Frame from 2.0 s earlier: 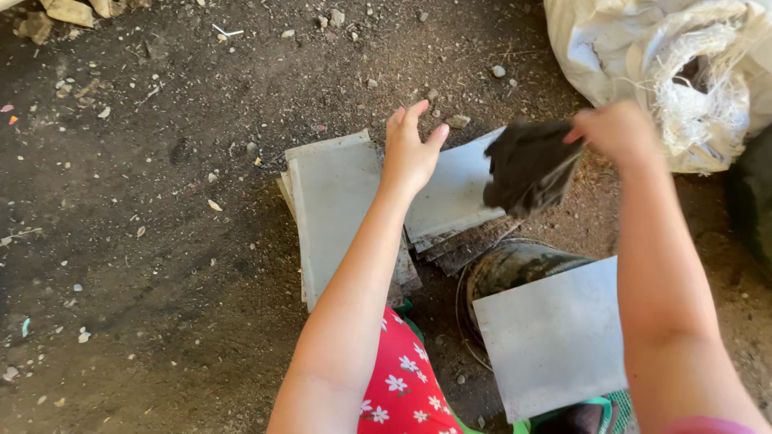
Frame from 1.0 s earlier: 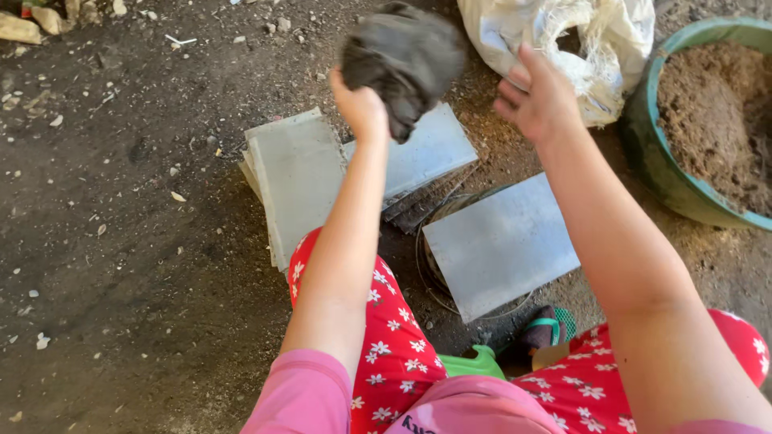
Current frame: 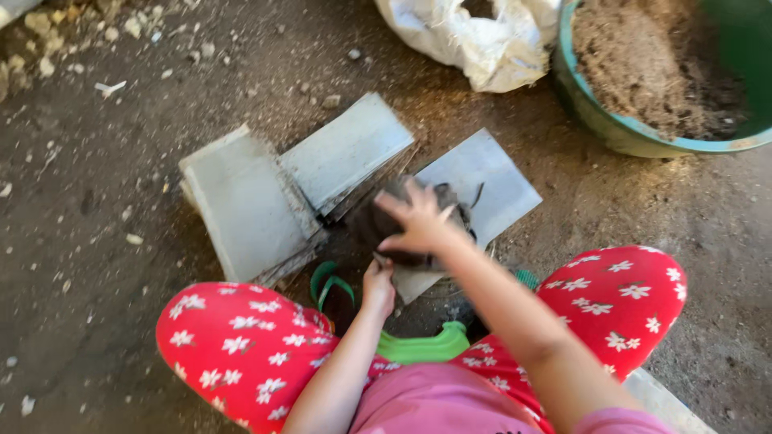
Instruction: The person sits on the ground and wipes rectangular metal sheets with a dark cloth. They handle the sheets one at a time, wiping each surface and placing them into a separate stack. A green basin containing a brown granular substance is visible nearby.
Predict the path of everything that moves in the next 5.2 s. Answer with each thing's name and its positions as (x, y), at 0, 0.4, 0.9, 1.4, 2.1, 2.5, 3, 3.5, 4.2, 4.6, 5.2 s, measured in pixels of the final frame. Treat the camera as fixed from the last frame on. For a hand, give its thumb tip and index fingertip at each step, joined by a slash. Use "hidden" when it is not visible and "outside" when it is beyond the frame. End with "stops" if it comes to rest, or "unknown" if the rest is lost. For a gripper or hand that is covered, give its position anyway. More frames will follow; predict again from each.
dark cloth: (408, 223) (442, 191) (542, 138) (429, 210) (374, 210) (476, 165) (543, 139) (458, 200) (422, 203) (567, 181) (558, 122)
rectangular metal sheet: (456, 215) (440, 219) (428, 212) (422, 215) (429, 216) (431, 222) (429, 211) (410, 216) (421, 214) (414, 211) (410, 209)
left hand: (386, 253)/(392, 246) (381, 251)/(384, 244) (357, 228)/(361, 229) (352, 231)/(358, 230) (361, 230)/(362, 232) (362, 230)/(366, 232) (361, 233)/(364, 234) (356, 240)/(361, 241) (356, 241)/(360, 240) (358, 250)/(364, 249) (415, 185)/(399, 199)
right hand: (383, 250)/(378, 198) (418, 206)/(412, 179) (527, 143)/(522, 117) (421, 237)/(411, 216) (364, 239)/(345, 210) (466, 169)/(460, 151) (536, 146)/(527, 116) (454, 169)/(437, 147) (411, 233)/(400, 216) (548, 169)/(557, 154) (566, 131)/(574, 108)

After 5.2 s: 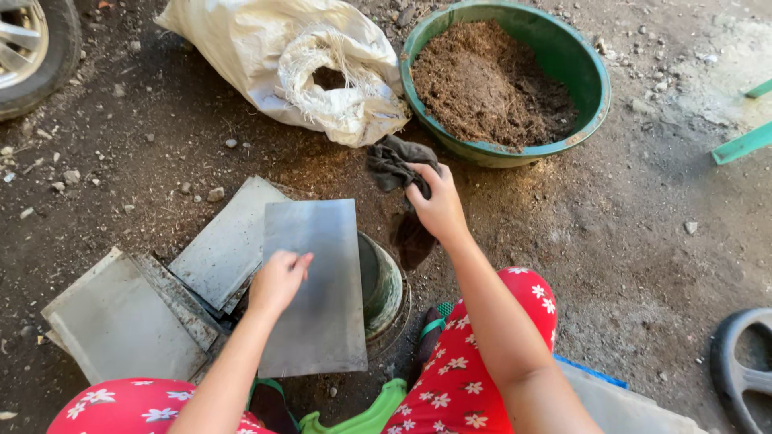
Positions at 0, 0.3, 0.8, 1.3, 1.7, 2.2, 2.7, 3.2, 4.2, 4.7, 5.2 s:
dark cloth: (402, 181) (404, 186) (399, 190) (359, 235) (358, 256) stops
rectangular metal sheet: (312, 287) (311, 292) (331, 275) (325, 268) (330, 279) (337, 279) stops
left hand: (308, 264)/(298, 281) (319, 249)/(309, 198) (301, 245)/(252, 225) (294, 295)/(249, 304) (252, 295)/(256, 304) (257, 297)/(262, 304) stops
right hand: (410, 187)/(410, 165) (410, 192)/(410, 170) (403, 201)/(400, 178) (358, 250)/(348, 229) (344, 283)/(332, 260) stops

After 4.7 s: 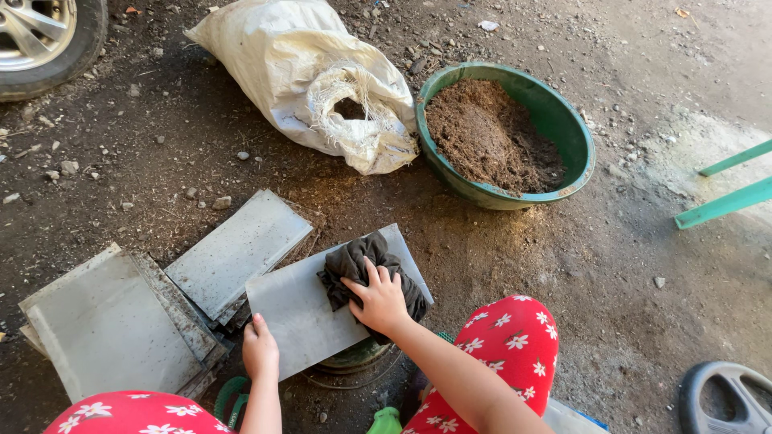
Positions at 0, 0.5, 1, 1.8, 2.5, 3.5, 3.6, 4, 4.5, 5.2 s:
dark cloth: (369, 275) (370, 276) (370, 275) (370, 276) (314, 299) (277, 294) (283, 288) (394, 230) (347, 256) (324, 298)
left hand: (258, 314)/(259, 321) (257, 312)/(259, 320) (257, 313)/(258, 320) (256, 314)/(259, 320) (246, 330)/(252, 337) (247, 327)/(253, 336) (248, 326)/(254, 337) (251, 327)/(256, 337) (254, 321)/(259, 330) (255, 322)/(261, 331)
right hand: (353, 302)/(343, 278) (352, 302)/(343, 279) (353, 302)/(343, 278) (353, 303)/(344, 279) (298, 328)/(283, 308) (264, 322)/(243, 305) (272, 312)/(255, 295) (385, 237)/(377, 224) (347, 286)/(330, 264) (314, 340)/(298, 317)

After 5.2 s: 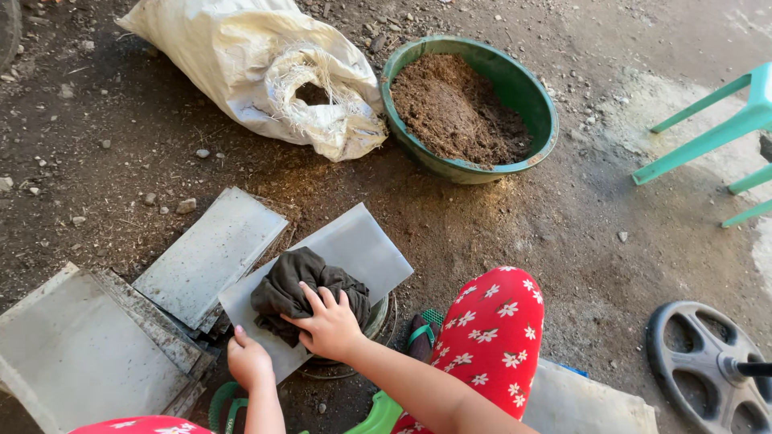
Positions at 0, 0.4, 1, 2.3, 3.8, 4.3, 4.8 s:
dark cloth: (308, 293) (307, 293) (307, 295) (290, 301) (413, 225) (373, 220) (329, 298)
rectangular metal sheet: (316, 291) (316, 290) (315, 291) (311, 288) (301, 269) (291, 211) (269, 198)
left hand: (237, 326)/(245, 335) (238, 326)/(246, 335) (238, 326)/(246, 335) (236, 323)/(236, 329) (209, 319)/(206, 319) (231, 320)/(228, 321) (209, 291)/(213, 291)
right hand: (303, 335)/(283, 316) (303, 335)/(283, 316) (303, 336)/(283, 316) (285, 350)/(266, 326) (430, 195)/(422, 188) (394, 195)/(374, 195) (352, 275)/(348, 260)

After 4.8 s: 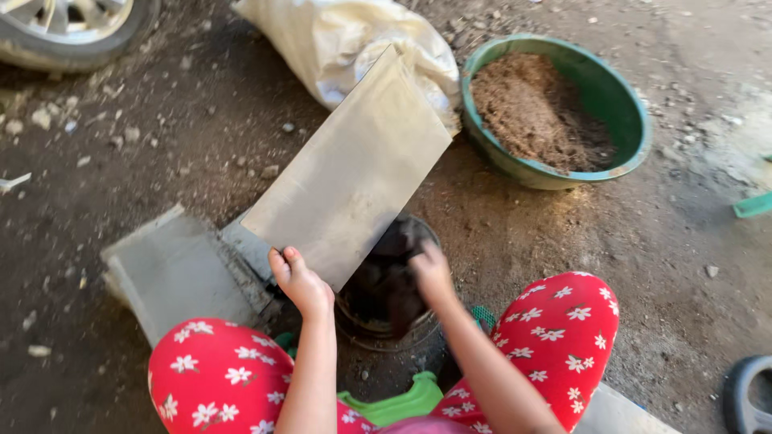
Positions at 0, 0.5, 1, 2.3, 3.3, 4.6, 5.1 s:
dark cloth: (388, 275) (352, 248) (438, 214) (453, 227) (342, 290) (466, 218) (412, 255)
rectangular metal sheet: (350, 171) (381, 269) (362, 266) (355, 250) (371, 244) (319, 227) (362, 191)
left hand: (288, 247)/(290, 248) (305, 282)/(310, 280) (297, 279)/(300, 279) (289, 286)/(290, 280) (258, 288)/(296, 275) (267, 284)/(269, 285) (298, 275)/(297, 266)
right hand: (414, 256)/(411, 243) (366, 284)/(359, 262) (439, 230)/(444, 216) (446, 238)/(443, 217) (331, 338)/(312, 330) (469, 210)/(469, 190) (404, 249)/(405, 225)

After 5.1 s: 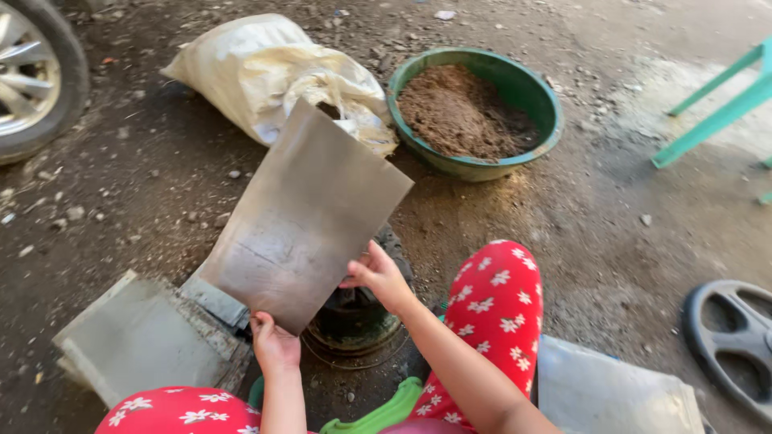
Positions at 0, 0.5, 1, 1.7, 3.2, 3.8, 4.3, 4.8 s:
dark cloth: (368, 271) (368, 271) (368, 271) (368, 271) (351, 267) (358, 264) stops
rectangular metal sheet: (306, 217) (674, 247) outside (611, 423) hidden (614, 389) stops
left hand: (261, 310)/(259, 302) (273, 283)/(275, 271) (269, 282)/(275, 272) (271, 305)/(274, 294) (219, 360)/(208, 363) (225, 334)/(216, 332) unknown
right hand: (354, 261)/(353, 239) outside/(761, 282) outside outside (344, 298)/(339, 278) (338, 302)/(334, 278) stops

